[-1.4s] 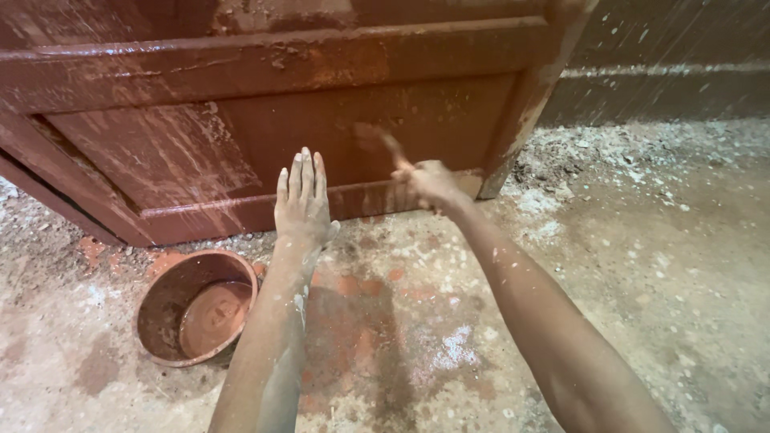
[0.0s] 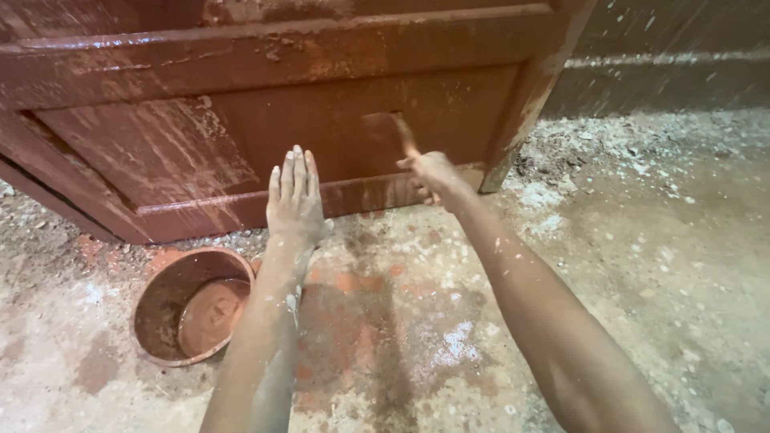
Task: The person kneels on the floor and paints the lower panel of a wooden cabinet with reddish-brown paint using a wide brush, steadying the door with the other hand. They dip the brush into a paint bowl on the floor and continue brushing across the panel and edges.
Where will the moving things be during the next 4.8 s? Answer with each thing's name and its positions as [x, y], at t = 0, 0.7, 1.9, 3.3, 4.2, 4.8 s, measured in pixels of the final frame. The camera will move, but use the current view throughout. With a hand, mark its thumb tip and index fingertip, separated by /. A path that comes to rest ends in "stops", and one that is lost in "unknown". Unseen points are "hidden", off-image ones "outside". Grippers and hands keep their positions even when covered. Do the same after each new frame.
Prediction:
wide paintbrush with wooden handle: [403, 133] [444, 124] [464, 126] [379, 146] [490, 128] [356, 157]
right hand: [410, 147]/[402, 165] [438, 148]/[426, 161] [447, 158]/[444, 166] [372, 181]/[376, 192] [470, 150]/[464, 161] [371, 187]/[380, 192]

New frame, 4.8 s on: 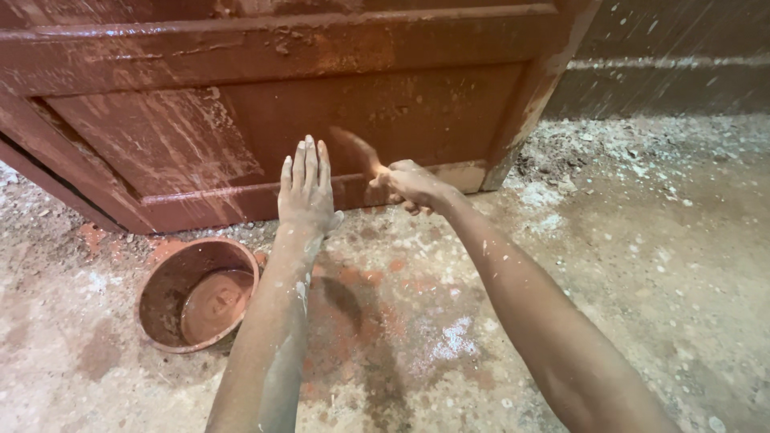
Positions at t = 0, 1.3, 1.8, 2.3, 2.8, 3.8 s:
wide paintbrush with wooden handle: [362, 150] [350, 143] [443, 116] [429, 120] [396, 124] [368, 141]
right hand: [376, 180]/[385, 186] [360, 172]/[368, 182] [443, 135]/[432, 151] [421, 144]/[412, 160] [404, 147]/[403, 163] [377, 169]/[385, 183]

